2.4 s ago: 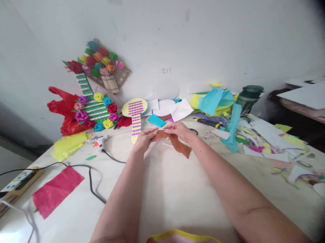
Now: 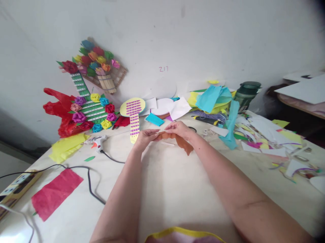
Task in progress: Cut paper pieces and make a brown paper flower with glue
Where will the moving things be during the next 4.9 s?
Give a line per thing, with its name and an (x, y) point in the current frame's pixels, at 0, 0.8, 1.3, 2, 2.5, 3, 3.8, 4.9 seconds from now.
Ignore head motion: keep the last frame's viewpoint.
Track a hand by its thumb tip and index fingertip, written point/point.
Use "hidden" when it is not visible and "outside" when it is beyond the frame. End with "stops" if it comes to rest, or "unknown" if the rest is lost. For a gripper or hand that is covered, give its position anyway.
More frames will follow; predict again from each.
left hand: (160, 135)/(160, 130) (158, 135)/(159, 131) (155, 133)/(157, 132) (155, 135)/(156, 132) (157, 137)/(157, 132) (159, 137)/(158, 132) (160, 140)/(164, 138) (163, 140)/(160, 142)
right hand: (166, 132)/(165, 131) (165, 133)/(165, 132) (165, 133)/(163, 133) (165, 134)/(163, 134) (165, 133)/(165, 133) (166, 135)/(166, 135) (167, 137)/(166, 138) (168, 132)/(168, 132)

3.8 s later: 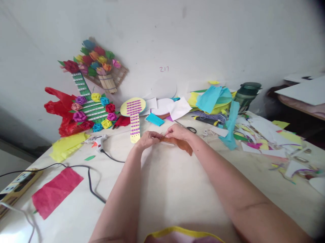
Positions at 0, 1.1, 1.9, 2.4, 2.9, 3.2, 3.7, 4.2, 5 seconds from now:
brown crepe paper piece: (178, 142) (173, 136) (154, 117) (154, 122) (146, 123) (124, 127) (72, 149) (60, 157) (95, 136)
white hot glue gun: (99, 140) (99, 140) (99, 140) (99, 140) (99, 140) (99, 140) (95, 145) (90, 147) (117, 118)
left hand: (160, 140)/(164, 138) (163, 140)/(160, 142) (154, 124)/(153, 124) (156, 126)/(156, 127) (149, 127)/(149, 126) (129, 130)/(128, 130) (80, 150)/(78, 152) (69, 154)/(68, 158) (102, 138)/(102, 138)
right hand: (167, 137)/(166, 138) (168, 132)/(168, 132) (155, 130)/(154, 132) (158, 132)/(158, 133) (158, 127)/(157, 132) (141, 144)/(141, 146) (94, 150)/(99, 149) (83, 150)/(96, 148) (114, 132)/(120, 130)

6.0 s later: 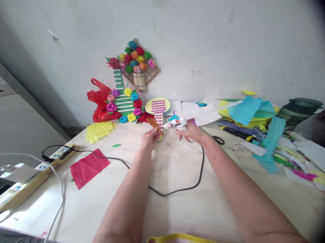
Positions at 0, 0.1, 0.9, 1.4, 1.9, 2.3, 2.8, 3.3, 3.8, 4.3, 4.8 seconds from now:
brown crepe paper piece: (154, 125) (155, 125) (156, 125) (156, 124) (158, 125) (159, 125) (161, 125) (155, 123) (152, 121) (152, 122) (146, 120)
left hand: (158, 128)/(158, 128) (158, 128)/(158, 129) (159, 128)/(159, 130) (159, 129)/(159, 130) (160, 130)/(161, 130) (161, 130)/(162, 130) (163, 131)/(164, 131) (156, 129)/(157, 129) (154, 128)/(155, 127) (154, 128)/(154, 127) (148, 125)/(148, 125)

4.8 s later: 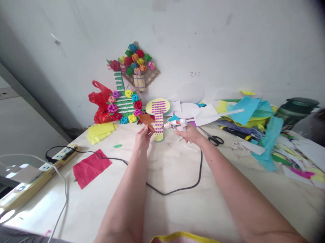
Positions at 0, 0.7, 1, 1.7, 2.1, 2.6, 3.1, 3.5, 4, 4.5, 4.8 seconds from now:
brown crepe paper piece: (147, 121) (149, 119) (156, 119) (163, 120) (164, 121) (161, 122) (163, 122) (163, 122) (161, 125) (166, 121) (167, 121)
white hot glue gun: (177, 124) (172, 138) (171, 139) (172, 144) stops
left hand: (148, 126)/(149, 125) (150, 123)/(150, 123) (156, 125)/(156, 124) (164, 127)/(164, 126) (166, 126)/(165, 127) (164, 126)/(163, 127) (166, 126)/(165, 128) (167, 127)/(165, 126) (160, 126)/(161, 128) (165, 129)/(165, 129) (165, 129)/(165, 129)
right hand: (174, 132)/(178, 134) (174, 142)/(177, 134) (176, 142)/(177, 137) (164, 134)/(164, 132) (166, 133)/(164, 131) (167, 133)/(166, 130) (166, 133)/(167, 131) (168, 132)/(168, 132) stops

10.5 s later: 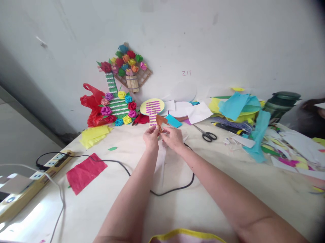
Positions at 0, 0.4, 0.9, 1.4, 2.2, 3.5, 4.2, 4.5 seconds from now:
right hand: (161, 133)/(160, 129) (162, 131)/(160, 129) (161, 135)/(160, 133) (161, 132)/(161, 133) (161, 132)/(162, 133) (162, 132)/(163, 133) (191, 126)/(191, 126) (207, 135)/(208, 132)

